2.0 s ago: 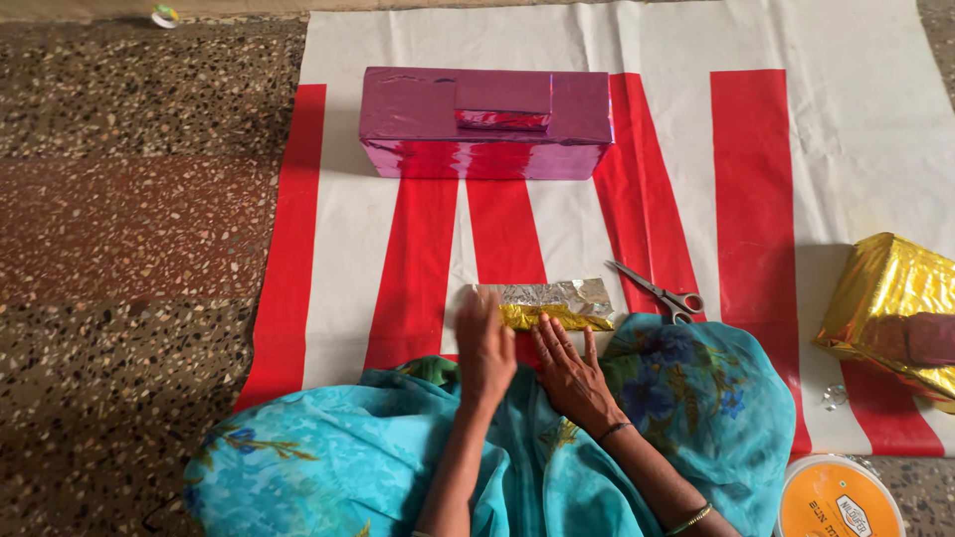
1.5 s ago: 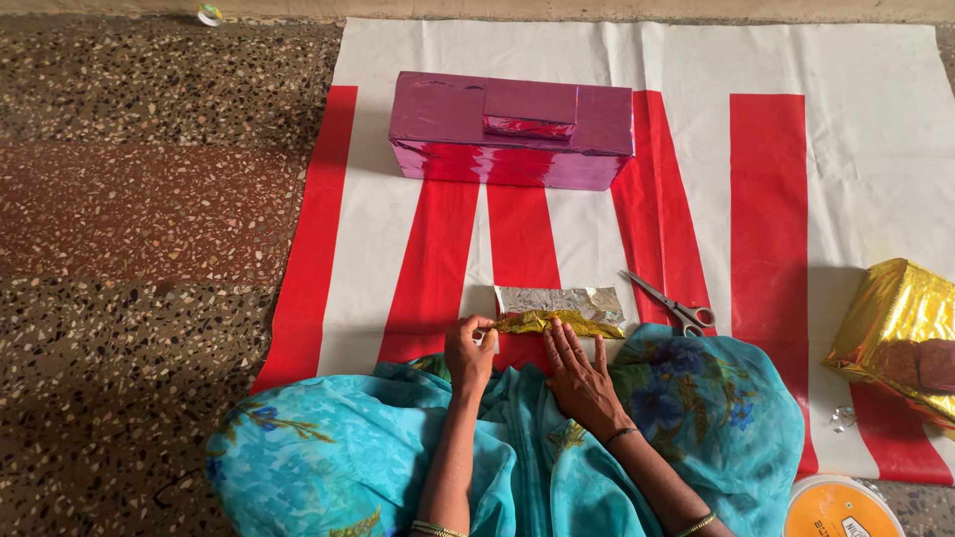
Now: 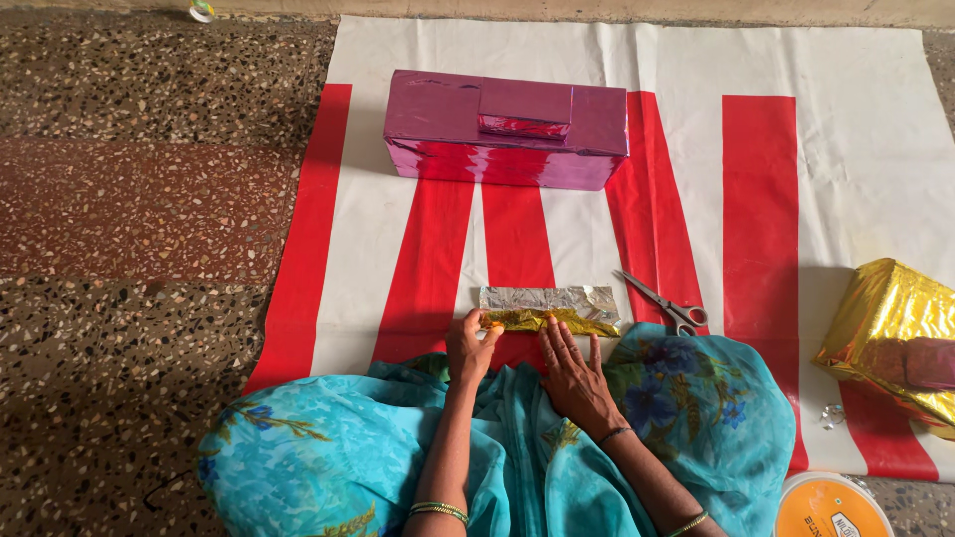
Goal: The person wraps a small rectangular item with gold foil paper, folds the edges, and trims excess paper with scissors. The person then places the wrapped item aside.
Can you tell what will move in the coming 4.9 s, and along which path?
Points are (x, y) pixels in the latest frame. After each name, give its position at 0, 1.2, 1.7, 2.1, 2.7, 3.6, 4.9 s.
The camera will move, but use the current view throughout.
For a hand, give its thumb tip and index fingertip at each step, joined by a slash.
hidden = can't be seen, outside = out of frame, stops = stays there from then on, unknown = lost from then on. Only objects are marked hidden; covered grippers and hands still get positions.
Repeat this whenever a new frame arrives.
left hand: (500, 329)/(486, 312) (513, 320)/(488, 294) (553, 345)/(525, 307) (561, 352)/(545, 311) (533, 345)/(530, 309) (521, 322)/(518, 310) (518, 319)/(513, 301)
right hand: (542, 383)/(543, 330) (542, 384)/(544, 330) (546, 369)/(540, 330) (542, 374)/(535, 333) (551, 360)/(553, 315) (559, 322)/(561, 306) (559, 319)/(558, 301)

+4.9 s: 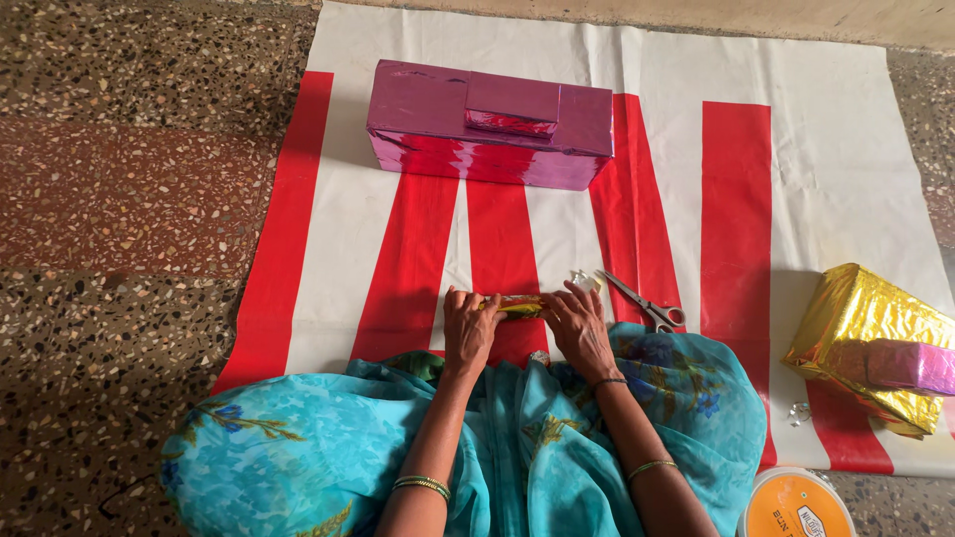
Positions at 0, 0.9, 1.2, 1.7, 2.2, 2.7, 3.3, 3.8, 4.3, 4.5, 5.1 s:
gold foil sheet with silver back: (522, 306) (531, 311) (533, 316) (529, 316) (538, 318) stops
left hand: (503, 313)/(498, 294) (512, 333)/(525, 301) (509, 331)/(526, 305) (494, 310)/(501, 294) (530, 336)/(540, 300) (523, 332)/(538, 301) (513, 319)/(518, 298) (512, 318)/(519, 295) (457, 301)/(453, 306) (466, 304)/(465, 313) (493, 314)/(487, 299)
right hand: (545, 314)/(544, 296) (556, 318)/(549, 300) (554, 342)/(554, 301) (551, 333)/(556, 316) (554, 333)/(559, 314) (563, 344)/(568, 306) (550, 330)/(556, 308) (507, 374)/(533, 316) stops

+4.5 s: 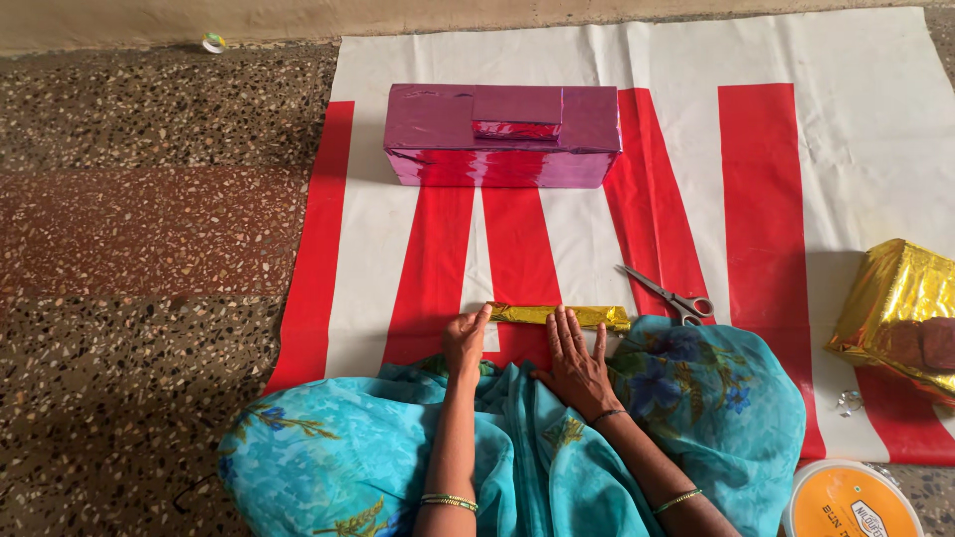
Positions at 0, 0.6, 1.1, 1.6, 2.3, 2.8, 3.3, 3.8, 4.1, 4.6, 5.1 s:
gold foil sheet with silver back: (557, 315) (558, 318) (561, 310) (556, 322) (547, 325) (560, 329) (560, 329) (560, 329) (560, 329) (560, 329) (554, 352)
left hand: (486, 308)/(486, 317) (512, 315)/(505, 301) (541, 319)/(552, 297) (537, 324)/(549, 305) (512, 328)/(487, 285) (438, 314)/(443, 308) (581, 387)/(572, 387) (574, 416)/(562, 428) (570, 411)/(558, 425) (566, 390)/(545, 406) (544, 371)/(537, 321)
right hand: (532, 376)/(553, 315) (533, 376)/(553, 319) (544, 366)/(558, 313) (576, 329)/(575, 311) (576, 334)/(576, 316) (587, 415)/(591, 411) (577, 419)/(587, 421) (573, 439)/(582, 436) (570, 435)/(581, 435) (572, 419)/(579, 419) (611, 341)/(607, 328)

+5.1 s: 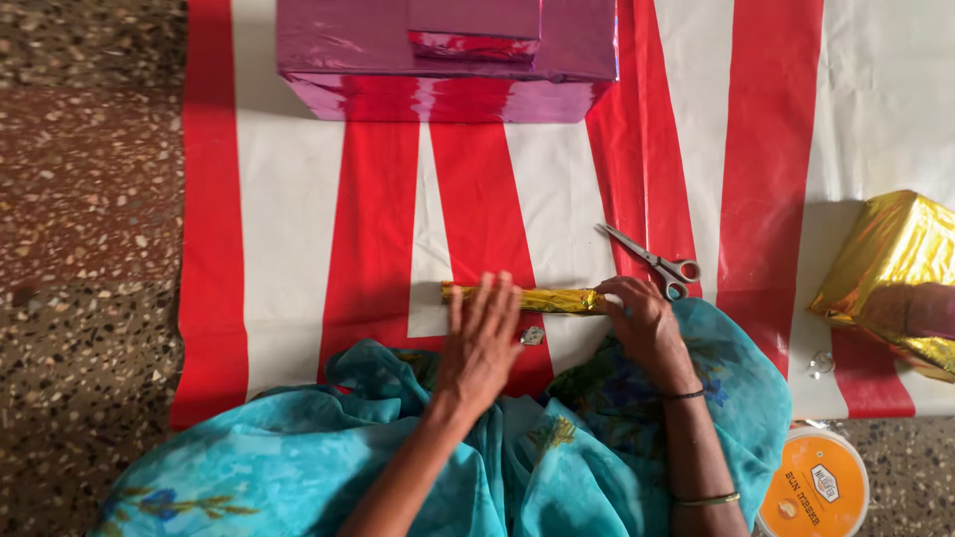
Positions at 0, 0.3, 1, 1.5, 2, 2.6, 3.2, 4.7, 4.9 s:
gold foil sheet with silver back: (531, 298) (533, 302) (533, 306) (524, 301) (524, 299) (530, 296) (524, 318) (523, 310) (520, 310)
left hand: (524, 340)/(517, 282) (516, 333)/(535, 283) (503, 319)/(511, 293) (489, 322)/(503, 300) (502, 315)/(508, 307) (513, 337)/(501, 317) (488, 302)/(479, 304) (470, 319)/(431, 311) (461, 327)/(432, 308)
right hand: (605, 303)/(601, 288) (600, 301)/(597, 282) (572, 330)/(569, 301) (561, 328)/(560, 305) (549, 342)/(556, 301) (551, 349)/(562, 311) (582, 307)/(585, 293) (553, 313)/(557, 281) (545, 312)/(545, 278)

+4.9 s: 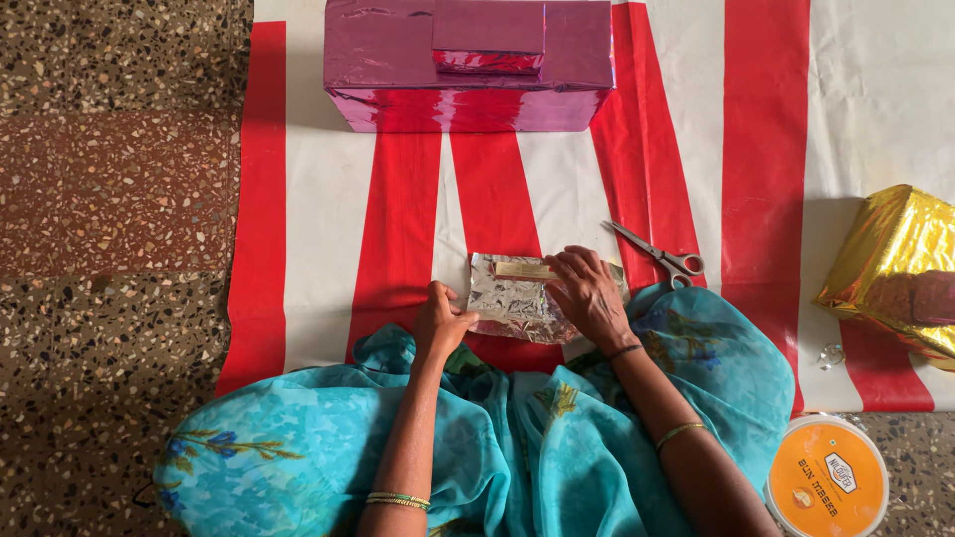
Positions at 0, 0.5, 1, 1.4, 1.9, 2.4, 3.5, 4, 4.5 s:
gold foil sheet with silver back: (531, 301) (528, 303) (532, 301) (546, 301) (540, 298) (546, 293) (560, 290) (557, 288) (557, 296)
scissors: (658, 255) (658, 255) (658, 255) (658, 255) (658, 255) (658, 255) (659, 240) (703, 249) (694, 252)
left hand: (475, 312)/(448, 295) (474, 313)/(453, 295) (477, 314)/(454, 295) (473, 301)/(450, 282) (546, 345)/(554, 321) (541, 342)/(550, 319) (522, 263)/(528, 258) (532, 277)/(528, 255) (532, 276)/(526, 252)
right hand: (548, 288)/(547, 257) (543, 298)/(545, 274) (551, 290)/(561, 252) (751, 283)/(750, 269) (612, 289)/(634, 264) (620, 287)/(634, 262) (663, 258)/(675, 248) (702, 266)/(695, 257) (694, 269)/(683, 263)

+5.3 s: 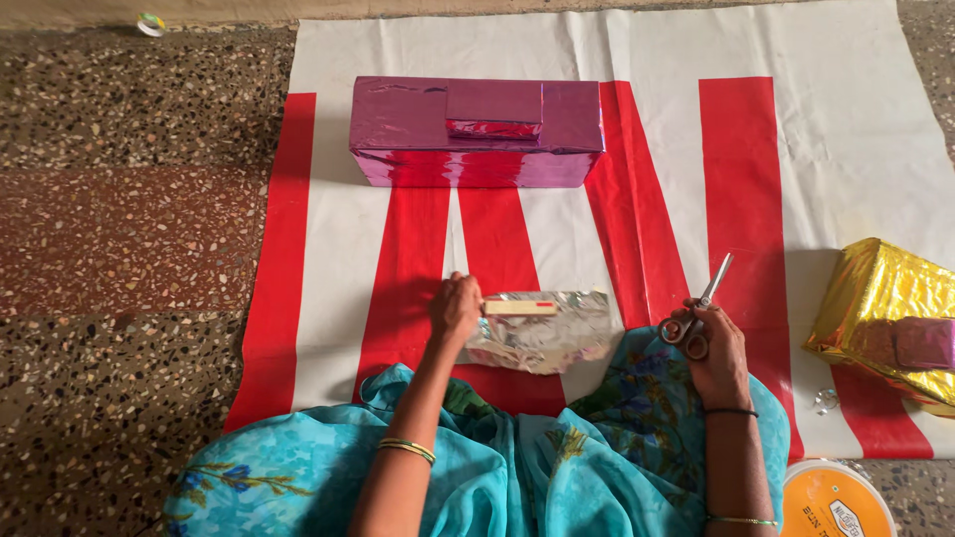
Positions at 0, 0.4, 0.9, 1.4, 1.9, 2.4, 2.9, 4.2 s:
gold foil sheet with silver back: (537, 331) (532, 323) (526, 320) (530, 322) (519, 319) (514, 322) stops
small slim orange and cream box: (519, 307) (505, 299) (504, 297) (515, 291) (499, 293) stops
scissors: (701, 306) (698, 302) (690, 298) (684, 300) (626, 309) stops
left hand: (476, 292)/(473, 294) (487, 312)/(487, 286) (481, 300)/(485, 286) (501, 295)/(536, 268) (470, 316)/(454, 301) (470, 310)/(462, 296) (471, 312)/(465, 297) (462, 313)/(454, 283)
right hand: (704, 309)/(689, 302) (699, 306)/(684, 300) (693, 304)/(678, 300) (687, 307)/(670, 303) (571, 307)/(569, 288) (548, 308)/(539, 290) (543, 301)/(542, 296) (552, 313)/(544, 297)

